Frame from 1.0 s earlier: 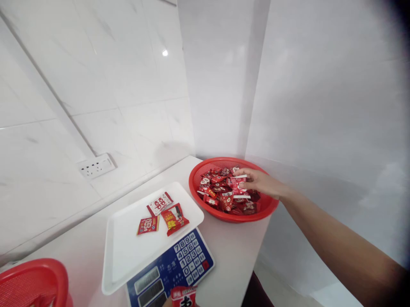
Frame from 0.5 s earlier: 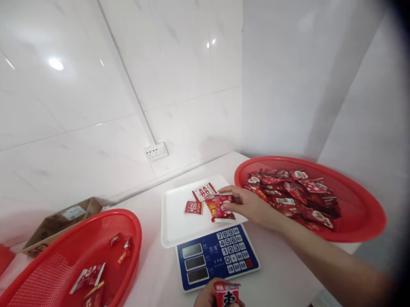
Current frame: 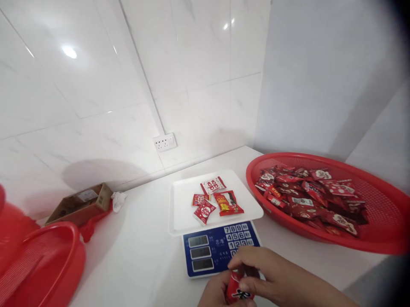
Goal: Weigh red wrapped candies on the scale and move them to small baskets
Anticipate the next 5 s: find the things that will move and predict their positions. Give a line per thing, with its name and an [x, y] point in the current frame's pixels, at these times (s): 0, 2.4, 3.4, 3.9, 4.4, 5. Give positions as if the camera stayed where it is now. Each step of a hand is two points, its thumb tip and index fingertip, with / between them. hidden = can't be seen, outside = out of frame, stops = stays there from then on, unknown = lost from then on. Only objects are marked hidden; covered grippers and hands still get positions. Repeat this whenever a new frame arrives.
red snack packet with black character: [238, 288] hidden [251, 302] [257, 279] [321, 216] [356, 211]
small red square packet: [200, 200] [200, 200] [200, 200] [200, 200] [198, 200] [191, 186]
small orange-red candy: hidden [273, 182] [210, 198] stops
right hand: [242, 288]/[232, 278] [276, 188]/[274, 186] outside [256, 275]/[263, 295] [317, 218]/[322, 224] unknown

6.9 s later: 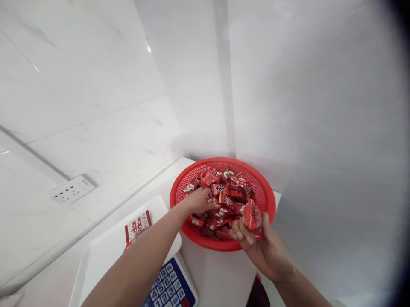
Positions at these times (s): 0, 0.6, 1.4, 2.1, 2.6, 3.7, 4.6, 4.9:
slim red and black candy: hidden hidden [189, 201] [132, 215] [191, 194] hidden hidden hidden
left hand: [218, 208]/[212, 199] [204, 193]/[204, 191] [187, 196]/[193, 196] [128, 215]/[126, 212] [193, 199]/[196, 193] [205, 199]/[199, 201] [213, 207]/[212, 198] [223, 218]/[220, 208]
right hand: [263, 211]/[249, 232] [260, 215]/[251, 233] [261, 217]/[249, 234] [257, 223]/[248, 234] [256, 218]/[246, 235] stops

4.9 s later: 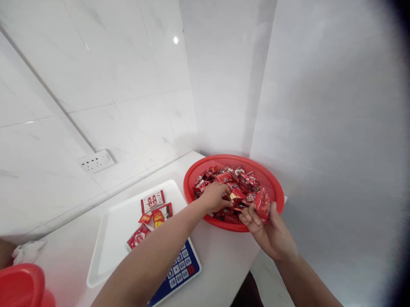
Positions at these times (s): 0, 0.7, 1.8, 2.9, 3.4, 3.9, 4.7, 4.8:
red snack packet with black character: [262, 203] [262, 203] [262, 203] [264, 206] [205, 239] [207, 252] stops
pinkish-red packet with white print: [138, 237] [138, 237] [138, 237] [138, 237] [138, 237] [138, 233] [129, 232] [100, 242]
left hand: [232, 205]/[231, 197] [216, 186]/[214, 181] [210, 181]/[213, 178] [138, 223]/[143, 211] [128, 242]/[130, 218] [139, 242]/[144, 217] [121, 239]/[124, 231] [89, 251]/[93, 246]
right hand: [270, 200]/[260, 214] [270, 201]/[260, 216] [271, 201]/[261, 217] [271, 205]/[258, 212] [203, 238]/[209, 238] [203, 242]/[202, 246] stops

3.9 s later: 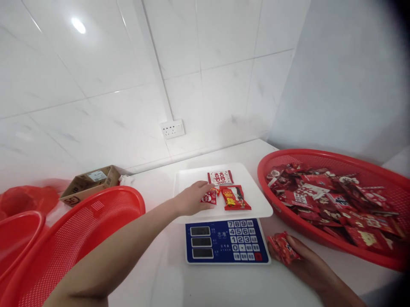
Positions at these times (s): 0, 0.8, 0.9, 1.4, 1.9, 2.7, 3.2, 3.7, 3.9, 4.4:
red snack packet with black character: [283, 248] [279, 249] [281, 248] [280, 244] [278, 241] [276, 243] [262, 236] [229, 203] [211, 169] [211, 169]
white and red double-happiness packet: [220, 178] [220, 178] [220, 178] [220, 178] [189, 179] [137, 179] [101, 241] [101, 241] [101, 241] hidden
red and yellow snack packet: [234, 198] [234, 198] [234, 198] [234, 198] [233, 191] [144, 187] [113, 254] [113, 254] [113, 254] hidden
pinkish-red packet with white print: [209, 198] [199, 194] [177, 192] [143, 225] [98, 269] [98, 269] [98, 269] [98, 269] hidden hidden
small orange-red candy: [216, 189] hidden hidden hidden [118, 232] stops
left hand: [212, 206]/[215, 187] [198, 197]/[199, 191] [177, 196]/[179, 193] [201, 210]/[192, 179] [243, 202]/[236, 181] [150, 185]/[151, 179] [226, 251]/[221, 230] [206, 227]/[207, 219] [202, 226]/[203, 219] [211, 207]/[212, 203]
right hand: [283, 237]/[276, 240] [285, 238]/[274, 240] [287, 237]/[275, 240] [288, 234]/[275, 239] [288, 234]/[277, 242] [288, 234]/[275, 239] [271, 235]/[267, 248] [233, 201]/[232, 206] [235, 180]/[232, 170] [294, 206]/[278, 187]

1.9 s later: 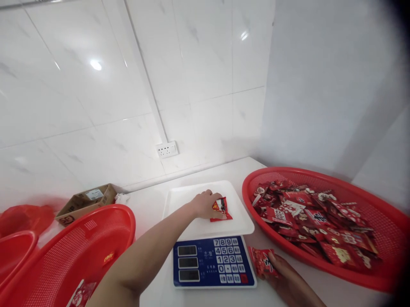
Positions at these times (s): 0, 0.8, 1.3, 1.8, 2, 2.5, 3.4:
red snack packet with black character: [264, 262] [262, 264] [245, 255] [214, 220] [200, 187] stops
white and red double-happiness packet: [181, 196] [131, 197] [89, 257] stops
red and yellow snack packet: [220, 209] [137, 205] [99, 275] [99, 275] [99, 275] hidden hidden
red candy with white lettering: hidden hidden hidden hidden hidden [270, 213] [204, 204]
left hand: [227, 219]/[222, 198] [140, 202]/[141, 197] [203, 267]/[203, 247] [187, 243]/[191, 236] [184, 243]/[188, 236] [189, 223]/[194, 220] [163, 215]/[167, 211]
right hand: [267, 251]/[259, 261] [266, 251]/[257, 258] [244, 250]/[243, 265] [211, 217]/[211, 222] [216, 198]/[215, 188] [273, 223]/[260, 204] [221, 192]/[218, 190]

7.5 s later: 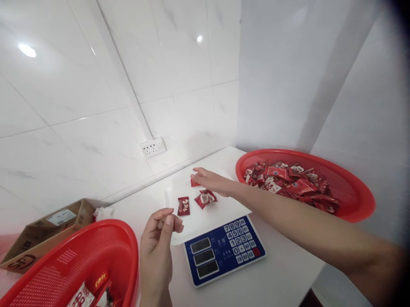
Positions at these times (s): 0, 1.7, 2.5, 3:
red snack packet with black character: [195, 182] [195, 182] [204, 181] hidden
red candy with white lettering: [203, 200] [203, 200] [211, 190] [216, 197]
red candy with white pattern: [209, 195] [198, 222] [203, 206] hidden
right hand: [191, 174]/[193, 171] [275, 230]/[270, 229] [275, 230]/[268, 228] [273, 230]/[267, 230]

